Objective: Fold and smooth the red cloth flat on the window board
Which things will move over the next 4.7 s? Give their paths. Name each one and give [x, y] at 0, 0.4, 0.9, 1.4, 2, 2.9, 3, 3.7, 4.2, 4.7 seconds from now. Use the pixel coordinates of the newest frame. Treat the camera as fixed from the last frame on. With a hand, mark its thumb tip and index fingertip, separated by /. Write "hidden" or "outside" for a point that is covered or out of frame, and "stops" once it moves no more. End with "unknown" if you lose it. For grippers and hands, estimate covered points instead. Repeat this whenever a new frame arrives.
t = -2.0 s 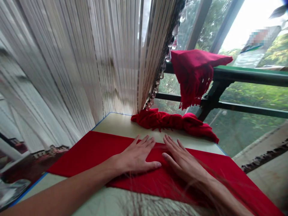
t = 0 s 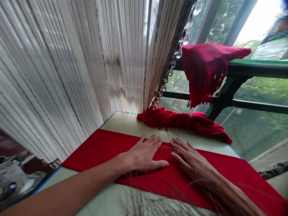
right hand: [172, 156]/[169, 143] [169, 160]/[167, 143] [170, 157]/[169, 142] [169, 159]/[167, 142] [171, 158]/[168, 142] [170, 158]/[167, 142] [169, 159]/[166, 142] [169, 160]/[167, 142] [167, 166]/[168, 141] [201, 160]/[198, 145]

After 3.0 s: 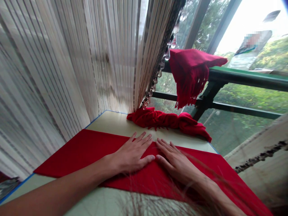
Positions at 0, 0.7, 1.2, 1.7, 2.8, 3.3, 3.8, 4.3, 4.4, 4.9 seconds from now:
long red cloth strip: [147, 170] [147, 170] [147, 170] [147, 170] [136, 160] [141, 161] [142, 163] [158, 165] [161, 165] [156, 160]
left hand: [156, 158]/[154, 140] [162, 179]/[158, 148] [159, 182]/[157, 147] [156, 179]/[157, 147] [156, 158]/[150, 141] [177, 161]/[165, 144] [171, 153]/[164, 163] [193, 139]/[187, 146] [203, 141]/[198, 149] [221, 157]/[214, 168]
right hand: [156, 159]/[154, 142] [156, 159]/[155, 142] [153, 165]/[156, 141] [184, 158]/[183, 143] [202, 165]/[197, 151] [204, 163]/[197, 149] [205, 162]/[196, 151] [210, 168]/[202, 154] [210, 167]/[202, 154] [223, 164]/[211, 150]

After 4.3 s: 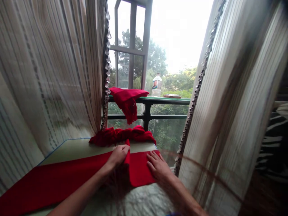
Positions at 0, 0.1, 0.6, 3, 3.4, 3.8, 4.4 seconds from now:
long red cloth strip: [99, 172] [101, 171] [105, 171] [100, 177] stops
left hand: [129, 147]/[126, 153] [136, 146]/[134, 153] [151, 153]/[150, 162] [108, 191]/[106, 197] [106, 176]/[109, 174] [107, 181]/[112, 161] [105, 184]/[112, 161]
right hand: [147, 163]/[146, 155] [148, 163]/[146, 155] [155, 157]/[151, 151] [127, 157]/[126, 152] [122, 160]/[120, 152] [113, 173]/[111, 160] [116, 188]/[112, 163]

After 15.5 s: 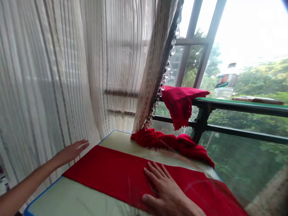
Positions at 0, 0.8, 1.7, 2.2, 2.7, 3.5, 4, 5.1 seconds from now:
left hand: [85, 136]/[85, 140] [102, 156]/[107, 148] [131, 170]/[137, 155] [141, 187]/[146, 161] [141, 187]/[148, 161] [146, 187]/[149, 160] [149, 186]/[152, 161] [148, 182]/[149, 160]
right hand: [146, 204]/[144, 169] [147, 193]/[143, 170] [149, 195]/[144, 170] [149, 193]/[146, 164] [148, 194]/[147, 161] [151, 182]/[155, 159] [150, 184]/[152, 161] [151, 184]/[152, 162]

